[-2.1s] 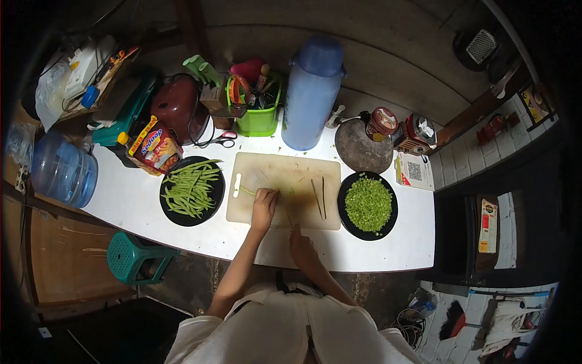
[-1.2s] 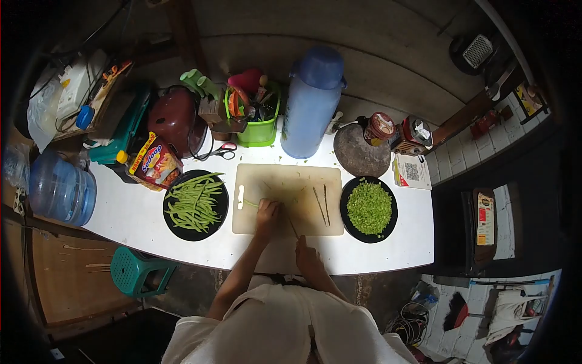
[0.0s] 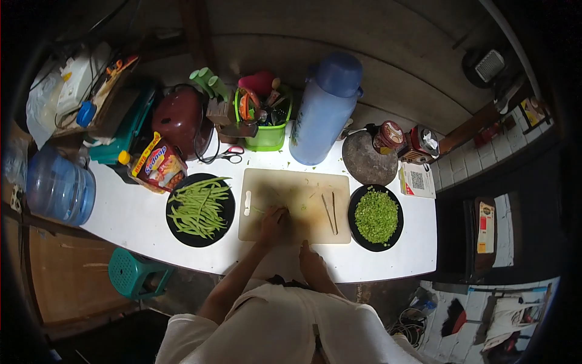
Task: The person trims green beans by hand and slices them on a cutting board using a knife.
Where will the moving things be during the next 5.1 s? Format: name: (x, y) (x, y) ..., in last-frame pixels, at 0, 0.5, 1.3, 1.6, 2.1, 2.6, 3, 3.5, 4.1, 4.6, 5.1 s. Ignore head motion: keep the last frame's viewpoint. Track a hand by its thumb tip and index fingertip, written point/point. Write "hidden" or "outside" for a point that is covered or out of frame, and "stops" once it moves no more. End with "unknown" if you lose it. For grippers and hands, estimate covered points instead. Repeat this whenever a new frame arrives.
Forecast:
right hand: (300, 252)/(304, 242) (310, 250)/(315, 241) (301, 247)/(303, 236) (306, 253)/(309, 244) (313, 249)/(317, 246) (307, 248)/(310, 245) (301, 246)/(304, 242) (308, 251)/(311, 244) (300, 245)/(303, 237) (307, 254)/(310, 247) (304, 253)/(307, 245)

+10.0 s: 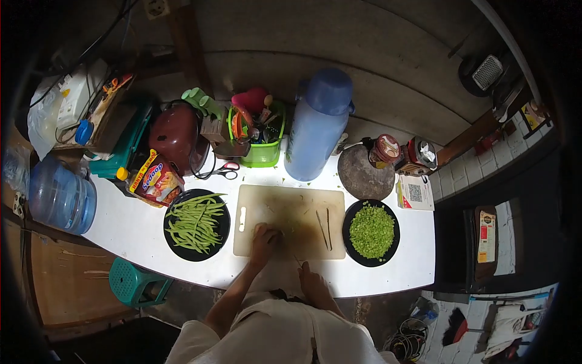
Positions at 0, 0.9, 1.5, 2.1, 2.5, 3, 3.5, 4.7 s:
kitchen knife with dark handle: (295, 256) (283, 238) (301, 250) (294, 257) (292, 253) (290, 251) (288, 249) (291, 253)
right hand: (298, 271)/(304, 270) (288, 252)/(293, 243) (304, 261)/(309, 260) (296, 271)/(301, 262) (296, 267)/(299, 259) (295, 265)/(298, 260) (289, 256)/(294, 251) (295, 269)/(300, 260)

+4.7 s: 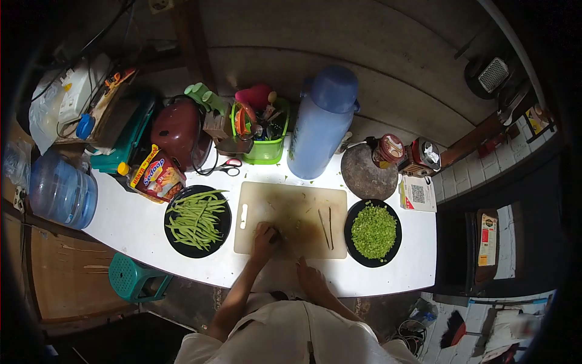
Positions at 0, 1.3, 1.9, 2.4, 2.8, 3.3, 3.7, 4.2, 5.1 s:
left hand: (277, 239)/(275, 233) (278, 238)/(276, 232) (276, 238)/(274, 232) (276, 238)/(274, 233) (275, 238)/(274, 233) (273, 237)/(273, 230) (272, 237)/(271, 233) (273, 237)/(272, 230) (280, 237)/(285, 225)

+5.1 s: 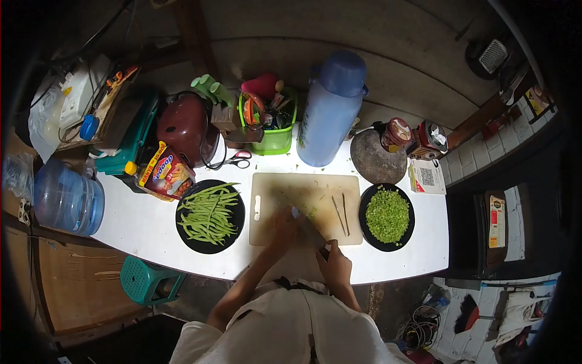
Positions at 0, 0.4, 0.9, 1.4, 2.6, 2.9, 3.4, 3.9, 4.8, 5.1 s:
kitchen knife with dark handle: (314, 233) (336, 244) (342, 235) (316, 219) (311, 233) (307, 233) (289, 235) (291, 226) (337, 213) (332, 205)
green bean: hidden hidden hidden hidden (320, 211) (313, 211) (292, 211) (296, 207) (339, 229) (335, 230)
left hand: (296, 226)/(301, 213) (303, 222)/(311, 210) (292, 227)/(292, 220) (299, 223)/(300, 217) (318, 235)/(316, 221) (312, 238)/(308, 221) (292, 237)/(290, 223) (298, 233)/(297, 227) (336, 241)/(336, 237) (333, 250)/(334, 248)
right hand: (318, 251)/(330, 246) (340, 262)/(354, 255) (350, 253)/(353, 241) (330, 241)/(332, 228) (318, 253)/(327, 229) (318, 253)/(322, 228) (301, 252)/(301, 229) (301, 247)/(305, 225) (345, 234)/(345, 216) (341, 224)/(340, 210)

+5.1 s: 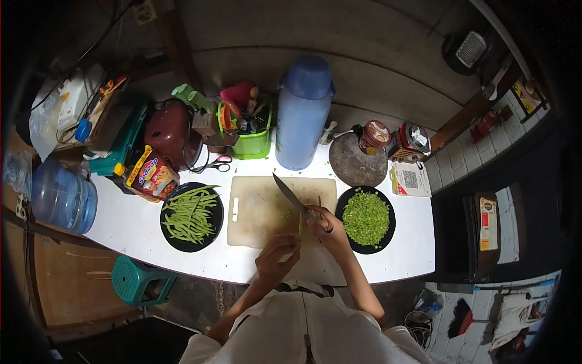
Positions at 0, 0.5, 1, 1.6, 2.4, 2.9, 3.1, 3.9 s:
kitchen knife with dark handle: (299, 205) (314, 175) (318, 172) (333, 175) (287, 242) (281, 242) (280, 241) (286, 241)
left hand: (298, 248)/(297, 245) (254, 243)/(253, 234) (257, 231)/(259, 221) (267, 228)/(268, 222) stops
right hand: (308, 223)/(308, 209) (315, 189)/(320, 183) (324, 188)/(332, 175) (339, 195)/(342, 180) (294, 257)/(298, 252) (287, 262)/(290, 252) (285, 258)/(287, 246) (293, 258)/(294, 245)

